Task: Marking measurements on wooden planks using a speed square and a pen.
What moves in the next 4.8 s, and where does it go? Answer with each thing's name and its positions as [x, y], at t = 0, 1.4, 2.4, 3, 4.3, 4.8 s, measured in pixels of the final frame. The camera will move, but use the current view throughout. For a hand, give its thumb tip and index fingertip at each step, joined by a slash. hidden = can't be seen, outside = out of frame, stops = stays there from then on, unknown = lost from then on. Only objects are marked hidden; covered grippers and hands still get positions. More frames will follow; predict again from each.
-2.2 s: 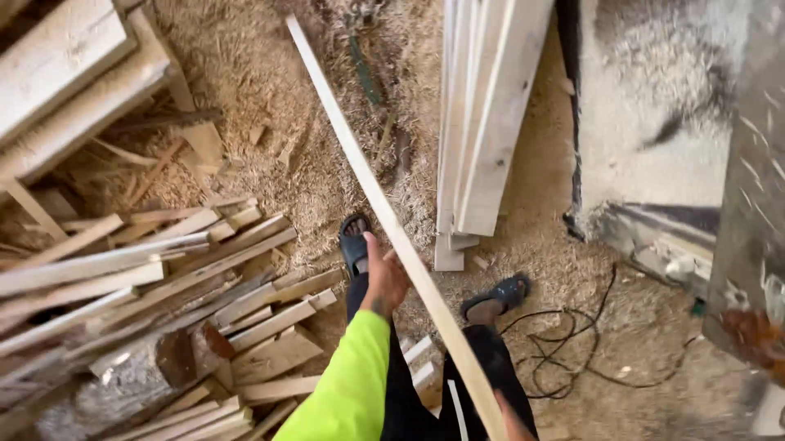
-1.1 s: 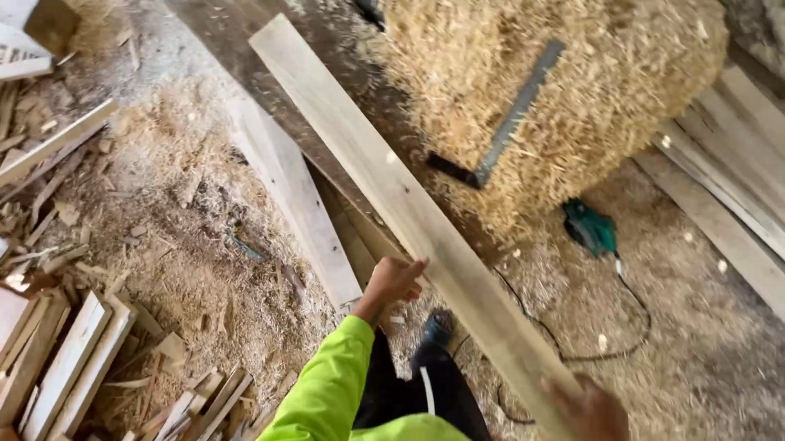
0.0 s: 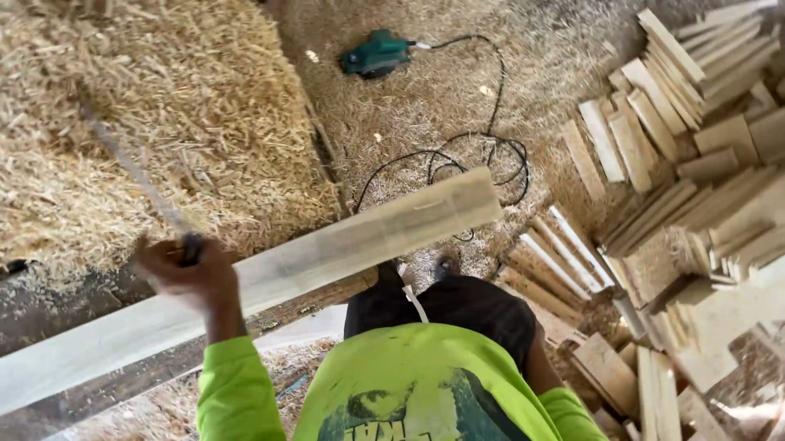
metal try square with black handle: [147, 190] [425, 122] [436, 135] [435, 134] [438, 131] [441, 131]
clear ballpoint pen: hidden [466, 174] [563, 188] [485, 145] [508, 211] [511, 144]
left hand: [190, 251]/[148, 234] [437, 201]/[428, 190] [440, 181]/[439, 139] [442, 183]/[437, 139] [446, 180]/[441, 137] [449, 176]/[444, 133]
right hand: [505, 334]/[503, 338] [448, 189]/[444, 198] [538, 211]/[555, 178] [475, 132]/[469, 126] [494, 205]/[488, 199] [496, 134]/[491, 125]

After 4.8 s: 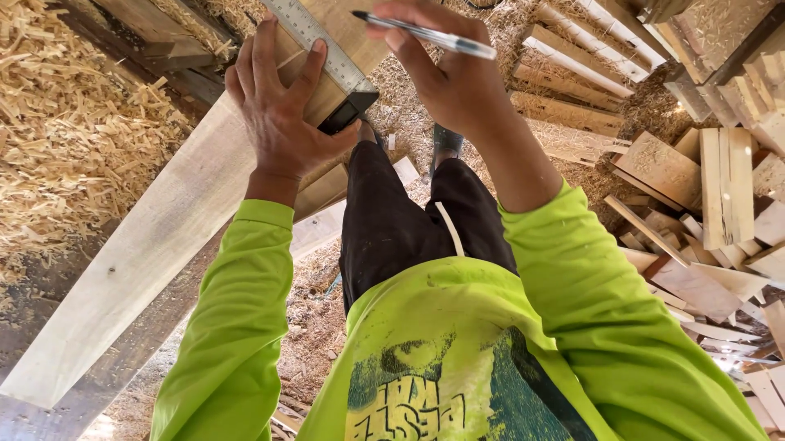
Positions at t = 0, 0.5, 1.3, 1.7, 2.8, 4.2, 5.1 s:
metal try square with black handle: [316, 43] [308, 40] [220, 161] [253, 206] [263, 352] [263, 356] [253, 373]
clear ballpoint pen: [426, 34] [349, 15] [514, 110] [272, 214] [248, 422] [195, 410] [245, 437]
left hand: [366, 111]/[325, 42] [361, 121]/[323, 44] [249, 256]/[252, 253] [328, 266]/[331, 264] [317, 355]/[313, 350] [319, 360]/[315, 355] [307, 373]/[303, 370]
right hand: [389, 31]/[375, 11] [314, 12]/outside [464, 97]/[456, 78] [232, 228]/[234, 191] [267, 420]/[271, 412] [222, 399]/[222, 398] [266, 433]/[269, 428]

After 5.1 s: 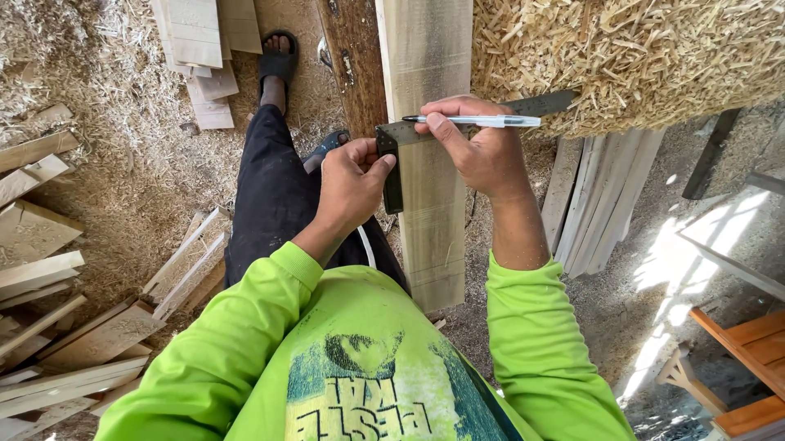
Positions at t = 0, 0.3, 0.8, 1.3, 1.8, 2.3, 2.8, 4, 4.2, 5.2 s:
metal try square with black handle: [460, 120] [460, 121] [462, 123] [458, 120] [487, 71] [464, 84] [411, 68] outside outside outside
clear ballpoint pen: [472, 120] [469, 119] [470, 121] [494, 118] [545, 219] [561, 272] [561, 241] outside outside outside
left hand: [392, 157]/[394, 148] [392, 156]/[394, 149] [394, 159]/[398, 151] [393, 159]/[395, 151] [395, 148]/[394, 141] [398, 180]/[396, 174] [346, 152]/[346, 144] [319, 17]/[322, 6] [314, 13]/[317, 4] [310, 8]/outside
right hand: [428, 116]/[421, 115] [425, 114]/[420, 114] [427, 117]/[421, 117] [453, 112]/[448, 111] [505, 187]/[553, 177] [512, 268]/[571, 248] [550, 218]/[555, 196] outside outside outside

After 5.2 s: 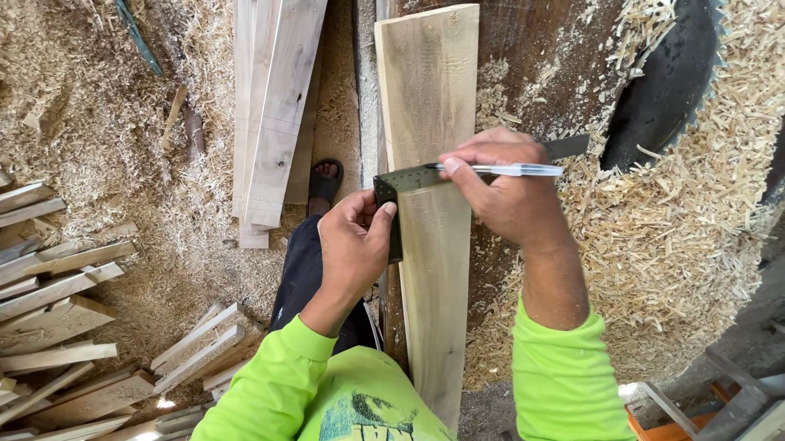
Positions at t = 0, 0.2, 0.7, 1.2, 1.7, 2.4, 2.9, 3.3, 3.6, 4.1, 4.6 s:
long pale wooden plank: [435, 263] [435, 263] [435, 263] [435, 263] [435, 263] [435, 263] [447, 213] [485, 254] [500, 277] [491, 371] [491, 371]
metal try square with black handle: [460, 168] [452, 173] [468, 163] [472, 163] [472, 159] [455, 132] [310, 115] [427, 173] [548, 233] [573, 260] [571, 267]
clear ballpoint pen: [494, 169] [549, 168] [493, 171] [485, 171] [483, 166] [627, 334] [545, 436] outside outside outside [606, 305]
left hand: [390, 204]/[391, 193] [386, 208]/[384, 197] [391, 199]/[392, 187] [391, 199]/[394, 187] [394, 194]/[397, 185] [369, 194]/[370, 184] [263, 243]/[267, 239] [352, 276]/[353, 279] [443, 291]/[444, 273] [474, 303]/[474, 285] [480, 312]/[479, 292]
right hand: [450, 158]/[444, 162] [509, 152]/[503, 151] [444, 161]/[436, 161] [434, 165]/[428, 161] [431, 160]/[426, 157] [600, 296]/[603, 290] [501, 428]/[509, 412] outside outside [661, 433]/[624, 378] [544, 286]/[541, 291]

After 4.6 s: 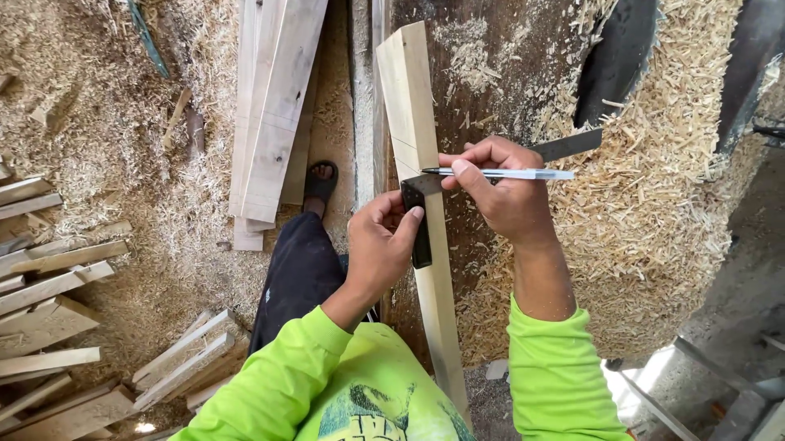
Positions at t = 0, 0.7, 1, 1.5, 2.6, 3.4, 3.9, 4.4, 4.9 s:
metal try square with black handle: [485, 165] [483, 165] [481, 166] [489, 160] [482, 152] [487, 126] [686, 246] [553, 304] [565, 318]
clear ballpoint pen: [498, 173] [497, 173] [507, 177] [507, 160] [500, 153] [666, 178] [667, 373] [496, 356] [515, 362]
left hand: [417, 208]/[416, 194] [417, 208]/[414, 193] [415, 209]/[411, 194] [418, 200]/[415, 185] [407, 202]/[405, 188] [412, 175]/[409, 162] [613, 342]/[623, 294] [501, 364]/[519, 344] [501, 345]/[527, 344]
right hand: [453, 161]/[453, 169] [450, 164]/[450, 172] [460, 167]/[459, 172] [479, 148]/[458, 146] [466, 150]/[444, 157] [636, 153]/[596, 147] [643, 358]/[620, 319] [492, 338]/[485, 334] [523, 344]/[513, 341]

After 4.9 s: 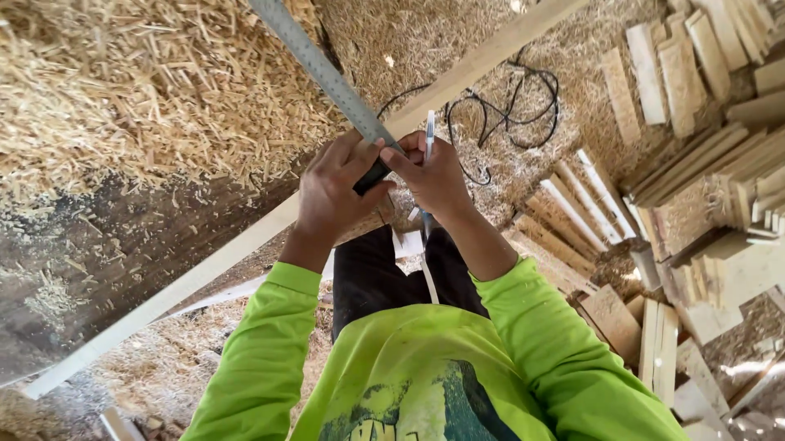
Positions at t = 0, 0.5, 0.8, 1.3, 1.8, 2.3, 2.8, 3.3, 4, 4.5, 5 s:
metal try square with black handle: [331, 83] [347, 80] [350, 82] [351, 78] [365, 70] [365, 66] [361, 52] outside outside outside outside
clear ballpoint pen: [429, 137] [510, 136] [457, 123] [474, 164] [501, 119] [470, 104] [503, 103] [530, 102] [620, 118] [611, 75] [606, 69]
left hand: [391, 184]/[384, 144] [391, 168]/[390, 138] [389, 163]/[390, 134] [389, 162]/[390, 134] [398, 150]/[400, 120] [400, 146]/[398, 116] [416, 157]/[413, 129] [480, 113]/[482, 85] [493, 101]/[497, 76] [497, 101]/[503, 75] [498, 100]/[506, 72]
right hand: [384, 151]/[392, 154] [516, 120]/[466, 125] [427, 115]/[417, 99] [440, 158]/[435, 156] [470, 112]/[455, 98] [439, 98]/[431, 83] [473, 146]/[464, 155] [487, 116]/[489, 112] [620, 99]/[571, 102] [587, 57]/[579, 41] [578, 50]/[573, 33]

